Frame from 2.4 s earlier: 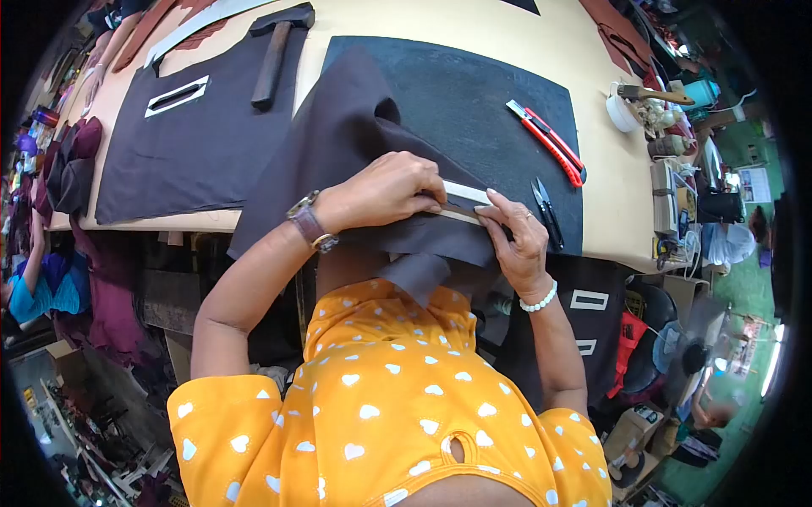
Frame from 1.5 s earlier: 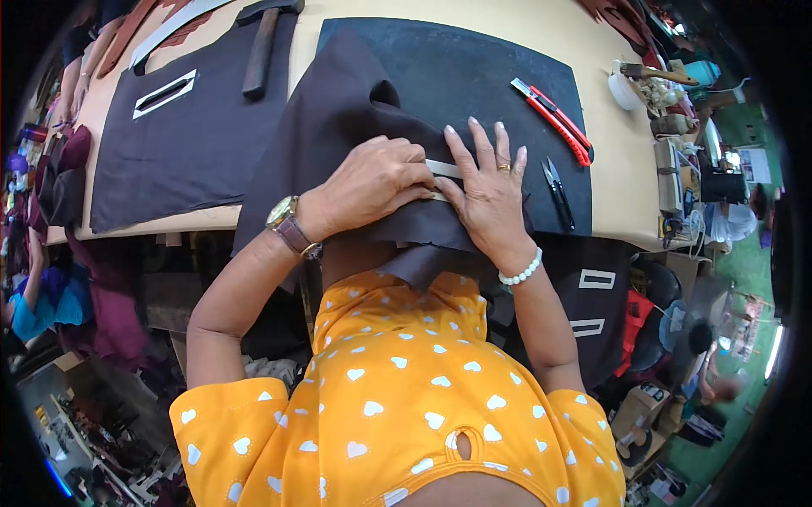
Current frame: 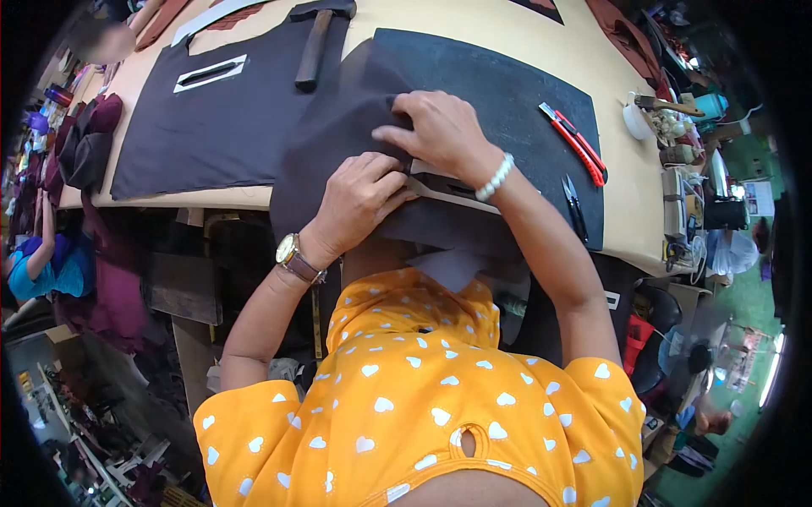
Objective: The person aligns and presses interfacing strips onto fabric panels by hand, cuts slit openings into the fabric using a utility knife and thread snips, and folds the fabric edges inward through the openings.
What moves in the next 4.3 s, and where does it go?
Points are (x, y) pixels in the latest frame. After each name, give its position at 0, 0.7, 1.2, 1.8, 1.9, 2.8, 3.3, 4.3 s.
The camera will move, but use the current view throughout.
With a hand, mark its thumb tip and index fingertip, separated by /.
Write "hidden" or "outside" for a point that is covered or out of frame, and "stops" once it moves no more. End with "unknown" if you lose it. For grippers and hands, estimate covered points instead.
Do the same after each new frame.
dark fabric panel with white slot frame: (368, 142) (502, 84) (498, 139) (493, 141) (492, 142) (474, 145) (461, 147) (483, 143)
left hand: (407, 196)/(402, 181) (486, 136)/(527, 125) (505, 197)/(504, 168) (492, 198)/(498, 189) (491, 198)/(498, 189) (434, 205)/(426, 195) (432, 206)/(419, 191) (427, 91)/(415, 63)
right hand: (387, 129)/(405, 119) (627, 147)/(669, 147) (546, 187)/(546, 172) (535, 209)/(531, 192) (535, 197)/(535, 181) (497, 189)/(513, 148) (458, 189)/(470, 147) (451, 85)/(456, 66)

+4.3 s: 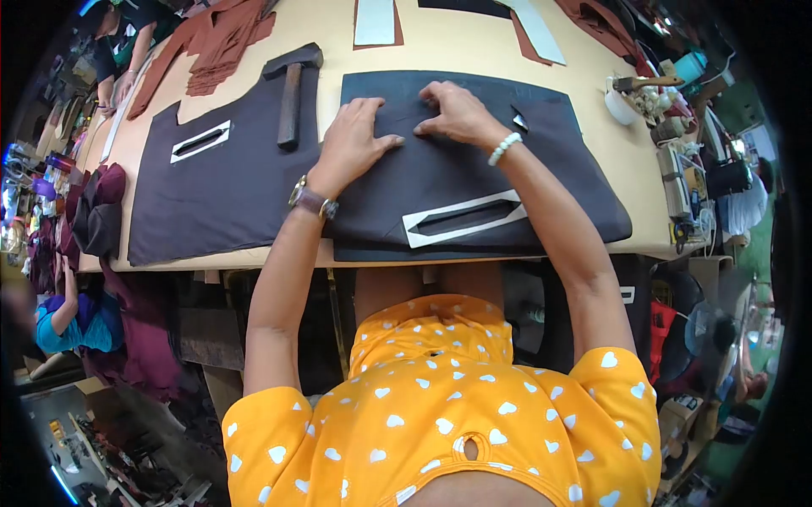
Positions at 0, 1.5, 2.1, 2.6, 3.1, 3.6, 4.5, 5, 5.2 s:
dark fabric panel with white slot frame: (463, 171) (232, 164) (247, 4) (203, 173) (204, 179) (185, 176) (200, 176) (217, 171) (217, 171)
hammer with wooden handle: (291, 98) (291, 98) (291, 98) hidden hidden hidden (302, 80) (267, 143) (278, 117)
left hand: (398, 133)/(381, 107) (131, 117)/(127, 113) (71, 100)/(66, 88) (131, 209)/(121, 202) (146, 222)/(135, 216) (268, 116)/(257, 99) (286, 120)/(269, 99) (286, 133)/(270, 116) (285, 125)/(257, 103)
right hand: (422, 120)/(424, 99) (404, 15)/(422, 26) outside (302, 182)/(298, 143) (290, 212)/(289, 177) (287, 218)/(289, 178) (288, 94)/(311, 75) (268, 167)/(272, 132) (273, 132)/(286, 105)

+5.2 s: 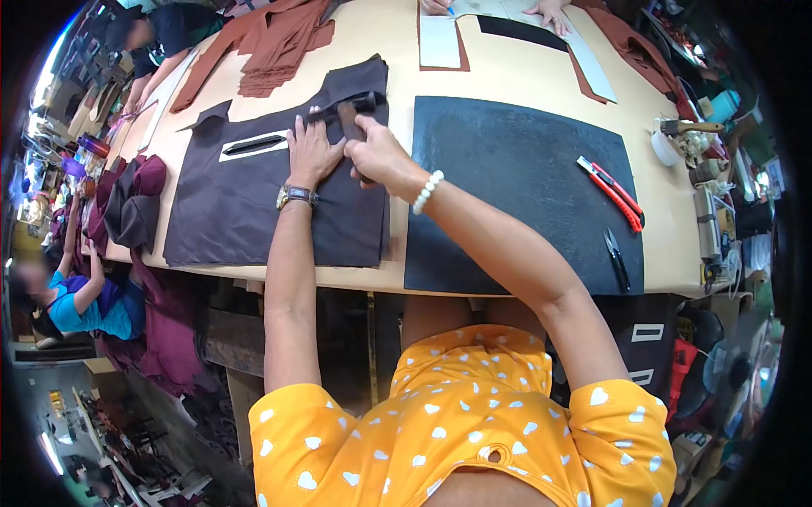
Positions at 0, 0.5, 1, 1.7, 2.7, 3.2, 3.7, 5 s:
dark fabric panel with white slot frame: (615, 370) (615, 370) (615, 370) (638, 388) (587, 264) (489, 219) (523, 207) (575, 236)
hammer with wooden handle: (353, 133) (363, 117) stops
right hand: (348, 148)/(358, 121) (350, 157)/(358, 123) (640, 356)/(650, 347) (626, 368)/(640, 353) (583, 305)/(597, 259) (597, 308)/(600, 300) (592, 250)/(592, 238) (633, 264)/(631, 253)

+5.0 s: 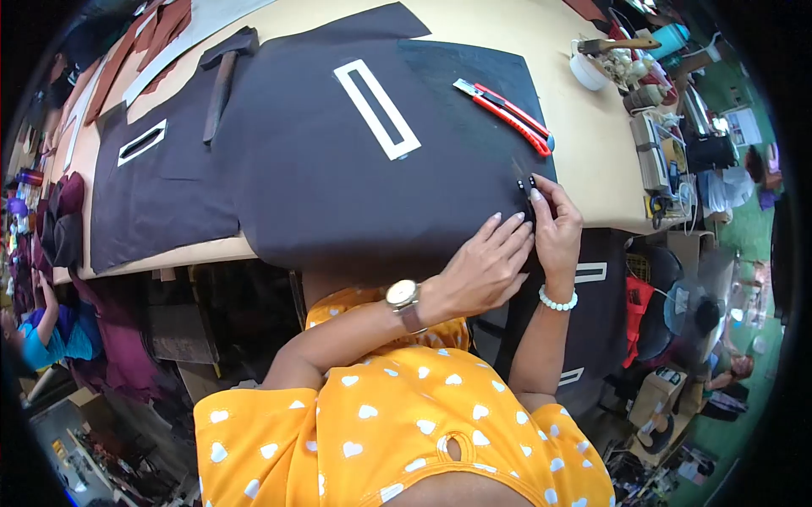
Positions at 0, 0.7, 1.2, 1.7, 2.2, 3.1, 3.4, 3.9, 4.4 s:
dark fabric panel with white slot frame: (368, 158) (369, 165) (375, 181) (368, 182) (370, 172) (381, 167) (382, 169) (392, 178) (389, 175)
red utility knife: (506, 115) (497, 97) (429, 116) (412, 112) (412, 110) (412, 109) (406, 95) (404, 78) (419, 109)
black thread snips: (527, 193) (510, 188) stops
left hand: (520, 270)/(531, 232) (390, 149)/(344, 80) (413, 156)/(371, 82) (412, 155)/(371, 81) (380, 118)/(376, 76) (377, 76)/(383, 39) (377, 78)/(383, 43) (377, 81)/(385, 47) (375, 78)/(377, 43)
right hand: (536, 193)/(535, 181) (505, 121)/(518, 97) (435, 138)/(441, 101) (422, 127)/(418, 96) (423, 126)/(418, 96) (422, 125)/(418, 95) (421, 107)/(413, 86) (418, 80)/(412, 72) (437, 113)/(423, 102)

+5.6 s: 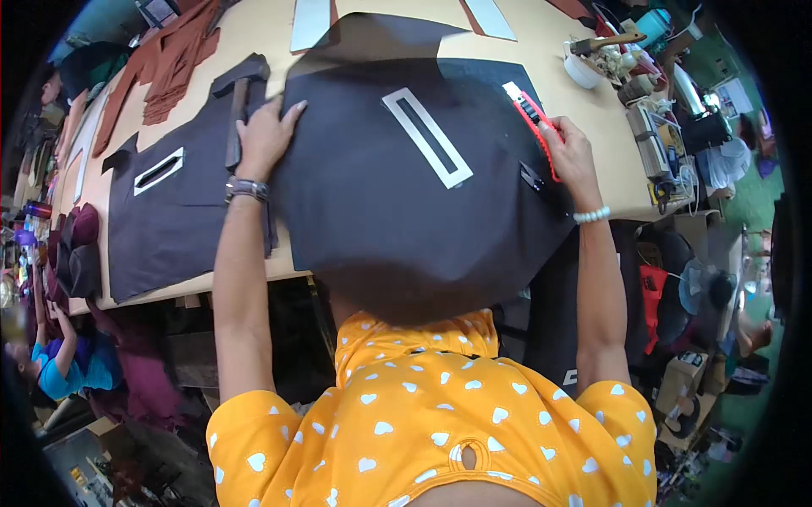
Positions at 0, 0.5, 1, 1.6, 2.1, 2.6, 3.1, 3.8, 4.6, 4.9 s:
dark fabric panel with white slot frame: (412, 175) (400, 159) (408, 156) (401, 178) (395, 185) (394, 198) (394, 199) (409, 209) (405, 202) (402, 200)
black thread snips: (532, 177) (538, 181) (533, 181) (427, 166) (433, 188) (426, 197) (428, 205) (439, 231) (452, 233) (446, 227)
left hand: (301, 108)/(278, 99) (291, 54)/(304, 75) (336, 92)/(345, 105) (371, 124)/(364, 128) (392, 151)/(376, 147) (403, 172)/(396, 165) (395, 162)/(395, 155) (411, 188)/(419, 196) (413, 186)/(415, 174) (427, 203)/(430, 191)
right hand: (542, 122)/(544, 125) (544, 177)/(552, 168) (543, 180)/(545, 172) (434, 149)/(415, 146) (444, 168)/(441, 173) (440, 173)/(443, 176) (442, 185)/(445, 189) (459, 202)/(454, 211) (457, 219)/(449, 183) (457, 208)/(445, 192)

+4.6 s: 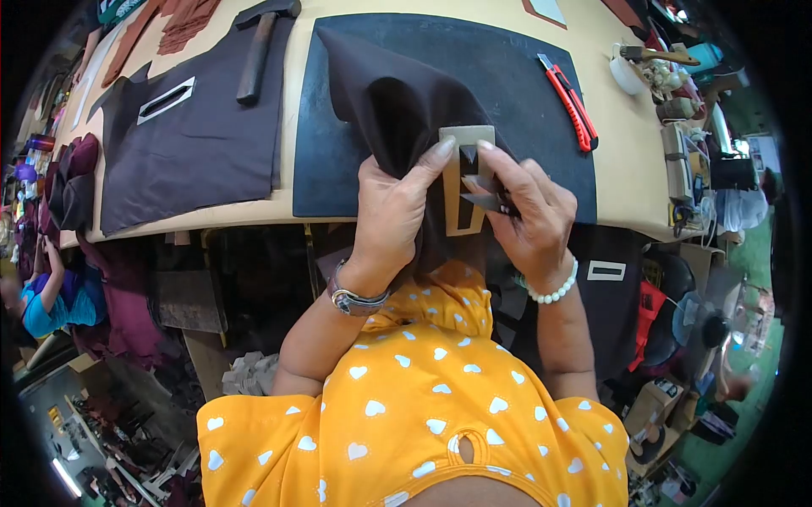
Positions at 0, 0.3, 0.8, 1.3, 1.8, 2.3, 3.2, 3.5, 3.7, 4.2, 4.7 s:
dark fabric panel with white slot frame: (431, 158) (429, 155) (423, 151) (386, 181) (284, 148) (284, 164) (398, 167) (396, 171) (394, 173) stops
black thread snips: (492, 199) (487, 189) (519, 107) (534, 203) (602, 147) (541, 192) (471, 187) (473, 189) (469, 190) (450, 197) (456, 197)
left hand: (445, 141)/(448, 129) (456, 163)/(461, 152) (435, 152)/(439, 134) (341, 114)/(280, 23) (221, 94)/(222, 76) (341, 104)/(332, 101) (435, 141)/(438, 136) (440, 154)/(442, 153) (440, 159)/(441, 154) (426, 143)/(425, 130) (433, 160)/(435, 152)
right hand: (484, 188)/(485, 147) (487, 176)/(479, 155) (492, 115)/(489, 111) (500, 194)/(503, 191) (601, 136)/(573, 120) (553, 161)/(530, 141) (478, 169)/(478, 173) (478, 171)/(480, 176) (474, 174)/(479, 177) (462, 186)/(458, 197) (470, 181)/(469, 194)

